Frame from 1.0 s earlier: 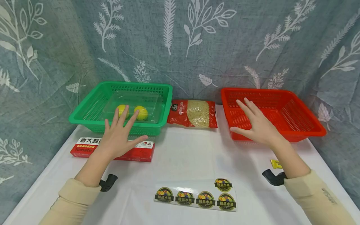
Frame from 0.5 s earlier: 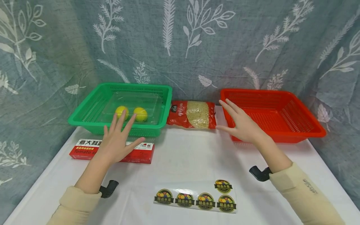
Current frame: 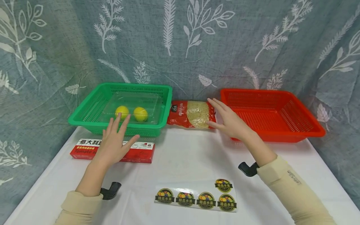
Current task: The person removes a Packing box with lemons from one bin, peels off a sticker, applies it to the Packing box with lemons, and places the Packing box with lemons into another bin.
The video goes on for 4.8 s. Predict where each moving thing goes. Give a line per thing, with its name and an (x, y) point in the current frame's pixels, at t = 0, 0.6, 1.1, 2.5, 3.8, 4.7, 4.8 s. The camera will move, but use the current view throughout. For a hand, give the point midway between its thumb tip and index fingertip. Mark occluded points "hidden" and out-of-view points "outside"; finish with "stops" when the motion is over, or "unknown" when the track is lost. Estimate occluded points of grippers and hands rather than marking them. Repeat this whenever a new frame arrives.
left hand: (129, 125) (123, 123) (121, 123) (108, 122) stops
right hand: (199, 111) (186, 109) (179, 107) (158, 107) (148, 107) (141, 106) (141, 106)

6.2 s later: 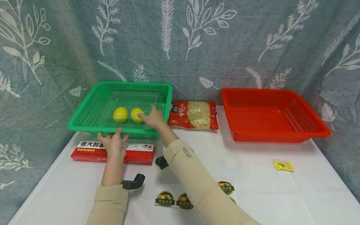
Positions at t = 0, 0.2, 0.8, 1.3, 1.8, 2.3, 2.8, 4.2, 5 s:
clear plastic box with lemons: (130, 108) (130, 107) (129, 108) (128, 108) (130, 110) (133, 109) (128, 106) (143, 97) (170, 105)
right hand: (140, 109) (141, 108) (139, 109) (138, 108) (140, 108) (141, 108) (142, 104) (167, 95) (195, 104)

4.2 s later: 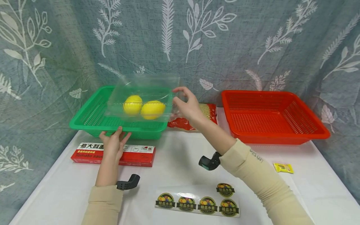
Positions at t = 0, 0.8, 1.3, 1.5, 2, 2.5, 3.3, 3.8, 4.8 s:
clear plastic box with lemons: (144, 98) (170, 106) (182, 113) (186, 116) (196, 125) (199, 133) (198, 144) (198, 146) (198, 152)
right hand: (167, 96) (196, 105) (208, 114) (213, 118) (222, 128) (225, 138) (223, 148) (222, 150) (220, 154)

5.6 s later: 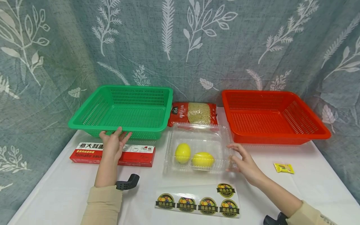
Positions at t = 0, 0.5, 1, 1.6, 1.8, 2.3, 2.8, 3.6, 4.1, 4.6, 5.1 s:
left hand: (111, 126) (111, 126) (116, 130) (125, 136) (129, 139) (142, 151) (156, 164) (174, 183) (184, 186) (195, 188) (196, 189)
right hand: (220, 151) (220, 149) (221, 150) (226, 150) (227, 152) (231, 162) (227, 172) (220, 180) (217, 182) (215, 184) (215, 185)

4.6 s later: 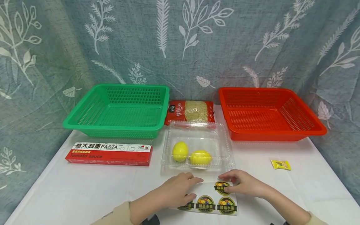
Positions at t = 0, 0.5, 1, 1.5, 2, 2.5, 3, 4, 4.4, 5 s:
round fruit sticker: (223, 187) (223, 188) (224, 189) (224, 189) (225, 188) (226, 188) (230, 184) (229, 183) (224, 181) (216, 178)
left hand: (192, 187) (193, 188) (193, 188) (194, 188) (194, 188) (194, 187) (194, 187) (194, 184) (198, 178) (200, 174)
right hand: (213, 182) (212, 183) (213, 181) (217, 179) (218, 179) (219, 178) (224, 176) (224, 174) (219, 171) (211, 168)

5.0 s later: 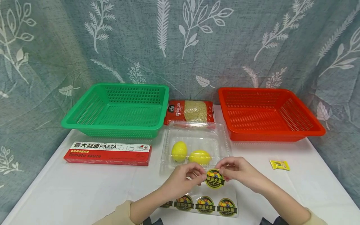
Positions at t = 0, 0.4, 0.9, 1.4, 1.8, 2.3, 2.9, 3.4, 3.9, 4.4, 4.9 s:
round fruit sticker: (214, 179) (211, 175) (208, 169) (205, 162) (203, 154) (200, 145) (197, 140) stops
left hand: (199, 174) (196, 171) (193, 166) (189, 161) (187, 152) (186, 144) (184, 139) stops
right hand: (210, 168) (208, 165) (207, 165) (205, 160) (203, 154) (200, 144) (197, 139) stops

